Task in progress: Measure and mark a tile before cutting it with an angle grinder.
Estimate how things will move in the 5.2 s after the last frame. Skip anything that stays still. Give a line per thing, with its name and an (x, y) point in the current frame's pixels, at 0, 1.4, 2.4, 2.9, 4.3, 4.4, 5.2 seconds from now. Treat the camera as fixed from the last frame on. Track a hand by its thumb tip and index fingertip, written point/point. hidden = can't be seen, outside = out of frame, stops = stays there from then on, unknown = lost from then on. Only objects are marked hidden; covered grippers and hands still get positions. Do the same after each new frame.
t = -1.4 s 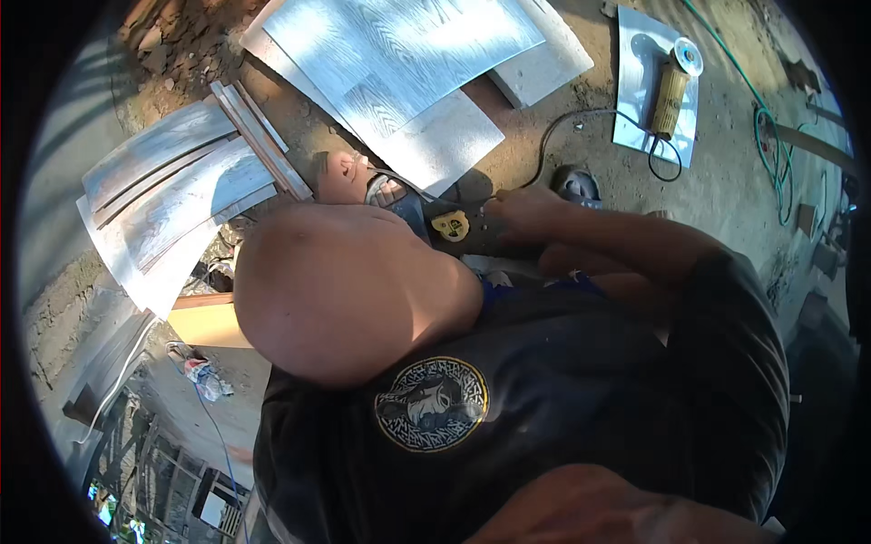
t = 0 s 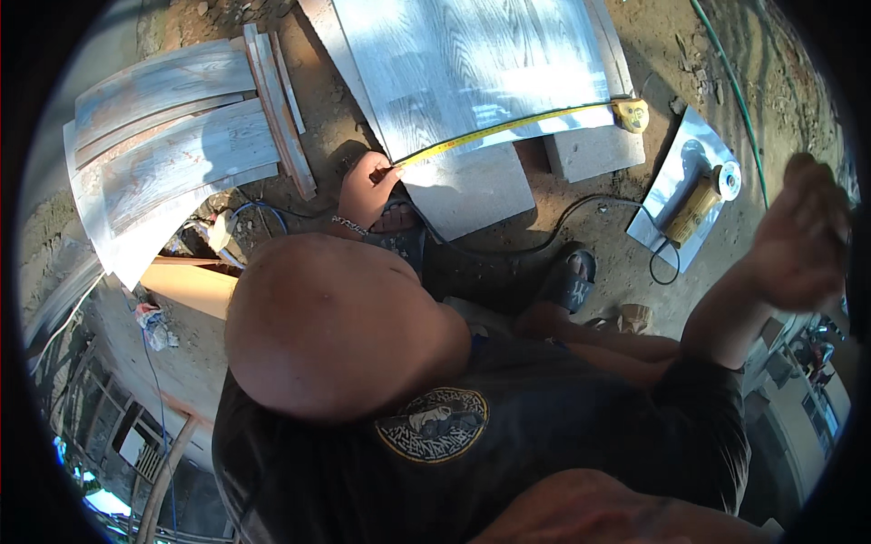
yellow tape measure: (630, 116) (630, 116) (630, 116) (630, 116) (628, 32) outside outside
black marker pen: hidden (471, 178) (588, 131) (588, 131) (644, 57) (619, 9) outside
white marker cap: hidden (427, 191) (363, 161) (355, 164) (325, 78) (309, 30) (321, 18)
left hand: (399, 172)/(387, 171) (428, 197)/(437, 194) (381, 160)/(376, 153) (378, 162)/(374, 156) (352, 75)/(347, 75) (333, 29)/(329, 28) (327, 7)/(327, 11)
right hand: (659, 216)/(653, 176) (451, 186)/(445, 201) (560, 129)/(568, 126) (559, 127)/(569, 126) (626, 51)/(627, 31) (601, 5)/outside outside

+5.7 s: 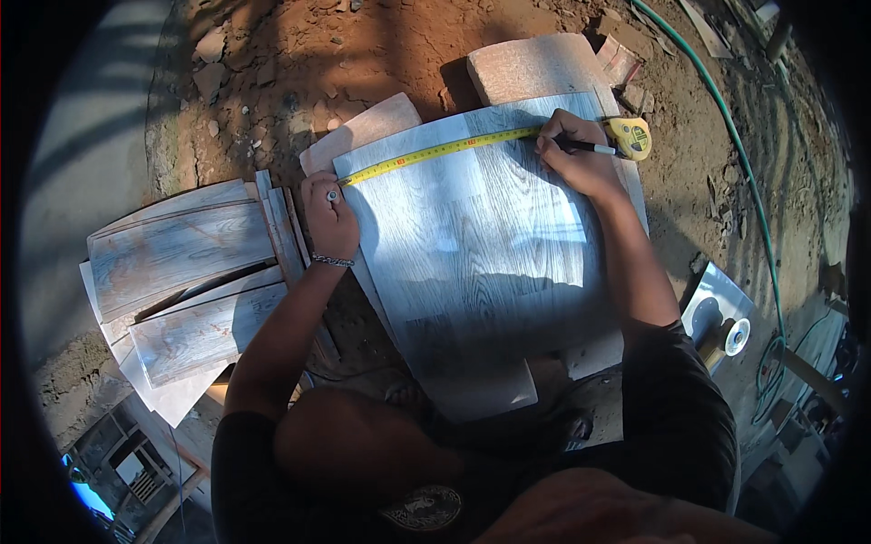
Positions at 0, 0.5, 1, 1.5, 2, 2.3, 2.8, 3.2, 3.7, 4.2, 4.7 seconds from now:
yellow tape measure: (630, 137) (630, 137) (630, 137) (619, 136) (565, 333) (555, 430) (519, 455) stops
black marker pen: (577, 144) (580, 151) (575, 149) (631, 139) (594, 341) (559, 441) (605, 516) outside outside outside (532, 530)
white marker cap: (332, 196) (329, 197) (327, 195) (336, 180) (255, 309) (348, 327) (262, 378) outside outside outside (491, 543)
left hand: (332, 191)/(336, 188) (332, 194)/(335, 193) (330, 194)/(333, 191) (340, 180)/(338, 177) (275, 297)/(265, 293) (351, 327)/(353, 320) (273, 383)/(273, 368) outside outside outside outside/(476, 530)
right hand: (542, 144)/(549, 145) (546, 145)/(552, 151) (543, 146)/(550, 150) (609, 133)/(627, 119) (564, 362)/(593, 338) (552, 445)/(559, 424) (576, 513)/(584, 495) outside outside outside (541, 538)/(565, 537)

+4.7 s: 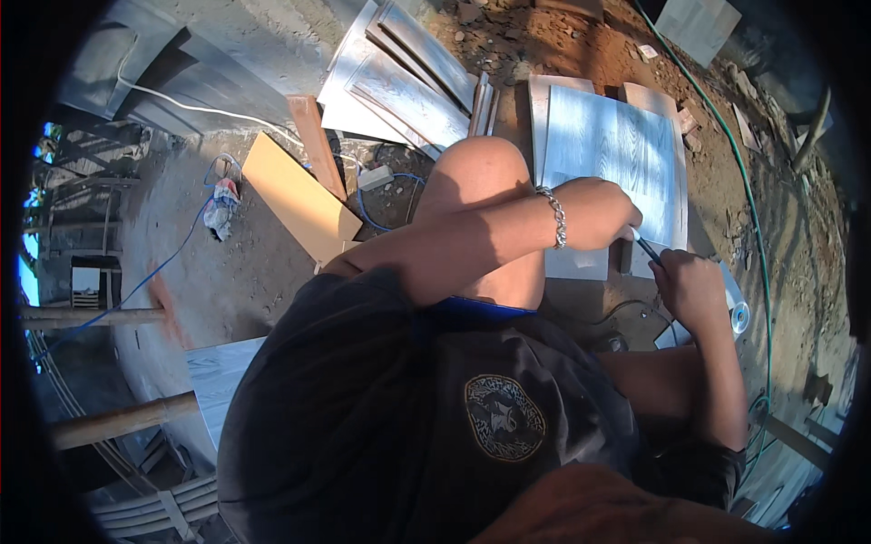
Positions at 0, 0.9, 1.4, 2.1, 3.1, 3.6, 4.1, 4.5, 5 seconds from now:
black marker pen: (649, 252) hidden hidden hidden (727, 317) (667, 215) (672, 228) (680, 244) (681, 241)
white marker cap: (631, 233) hidden hidden hidden (732, 317) (661, 221) (659, 241) (668, 249) (667, 249)
short yellow grooved panel: (377, 291) (377, 291) (377, 291) (337, 305) (643, 109) (607, 133) (575, 156) (591, 169) (591, 169)
long yellow panel: (299, 199) (299, 199) (277, 186) (290, 188) stops
grey wood-grain tile: (610, 156) (610, 156) (610, 156) (610, 156) (610, 156) (610, 156) (610, 156) (616, 180) (612, 171)
left hand: (620, 233)/(618, 229) (352, 219)/(351, 209) (284, 214)/(283, 196) (316, 302)/(316, 301) (596, 85)/(624, 88) (569, 100)/(574, 101) (543, 127)/(540, 133) (546, 152)/(545, 124) (544, 187)/(560, 137)
right hand: (654, 267)/(670, 269) (723, 334)/(724, 319) (722, 318)/(719, 308) (714, 330)/(718, 323) (716, 326)/(713, 324) (648, 207)/(659, 208) (665, 216)/(668, 222) (675, 229)/(683, 231) (674, 230)/(681, 232)

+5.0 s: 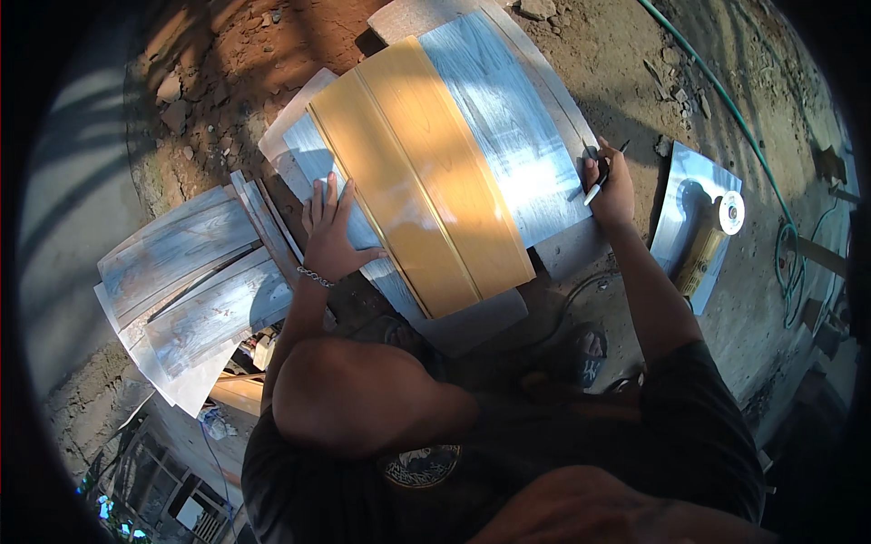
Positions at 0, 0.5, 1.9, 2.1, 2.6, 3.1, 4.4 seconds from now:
black marker pen: (606, 170) (570, 266) (532, 258) stops
white marker cap: (592, 194) (575, 278) (534, 243) stops
grey wood-grain tile: (446, 160) (483, 158) stops
left hand: (384, 256)/(349, 183) (336, 101)/(321, 69) (344, 58)/(339, 61) (343, 58)/(340, 61) (342, 60)/(341, 63) (343, 59)/(341, 65) (349, 63)/(346, 65)
right hand: (587, 160)/(599, 153) (555, 242)/(561, 243) (522, 244)/(514, 268) (523, 245)/(513, 267) (522, 247)/(512, 263) (524, 247)/(515, 268) (525, 250)/(517, 259)

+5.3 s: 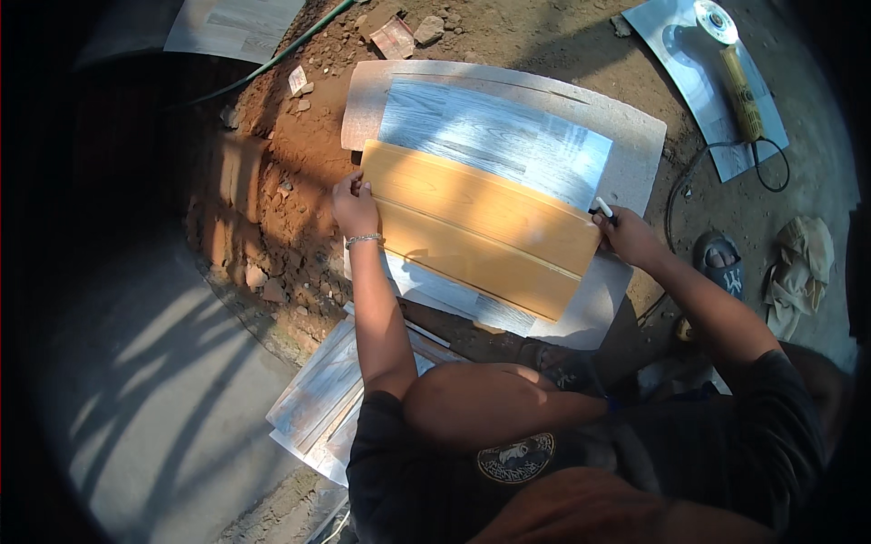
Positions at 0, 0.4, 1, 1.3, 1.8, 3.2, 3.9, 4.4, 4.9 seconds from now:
white marker cap: (604, 208) (623, 198) (622, 205) (617, 207) (613, 199) (596, 210) (593, 209) (602, 209) (603, 209)
left hand: (367, 183)/(359, 178) (452, 208)/(397, 172) (469, 216)/(421, 168) (463, 212)/(418, 163) (462, 219)/(415, 173) (343, 202)/(345, 205) (342, 204)/(347, 203) (350, 208)/(353, 203) (352, 207)/(353, 204)
right hand: (595, 217)/(598, 230) (605, 213)/(610, 227) (605, 215)/(612, 228) (604, 218)/(620, 230) (601, 217)/(615, 231) (593, 219)/(611, 235) (592, 218)/(608, 234) stops

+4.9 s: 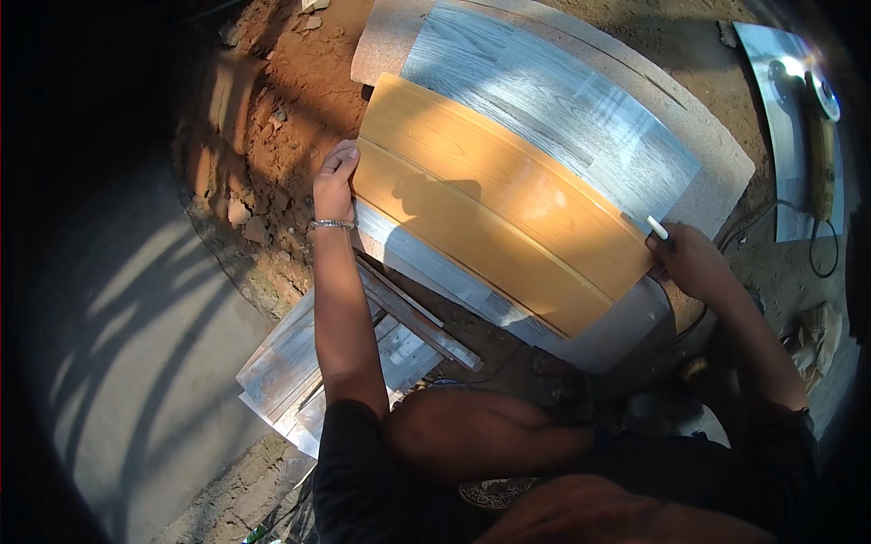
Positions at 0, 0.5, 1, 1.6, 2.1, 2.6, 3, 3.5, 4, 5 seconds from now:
black marker pen: (668, 241) (667, 238) (675, 231) (669, 235) (664, 236) (698, 206) (467, 62) (430, 67) (646, 201) (810, 334)
white marker cap: (657, 228) (655, 223) (664, 214) (657, 219) (651, 221) (700, 177) (512, 59) (464, 58) (684, 214) (846, 305)
left hand: (354, 152)/(356, 147) (474, 195)/(433, 132) (491, 209)/(462, 136) (487, 211)/(464, 138) (487, 210)/(462, 138) (491, 206)/(472, 130) (497, 206)/(485, 131) (499, 207)/(488, 135) (500, 200)/(489, 129) (627, 306)/(625, 283)
right hand: (652, 241)/(655, 250) (649, 239)/(655, 253) (652, 232)/(652, 248) (650, 236)/(652, 250) (650, 240)/(651, 251) (669, 187)/(682, 202) (453, 61)/(449, 61) (422, 71)/(425, 69) (633, 203)/(632, 191) (793, 352)/(807, 335)

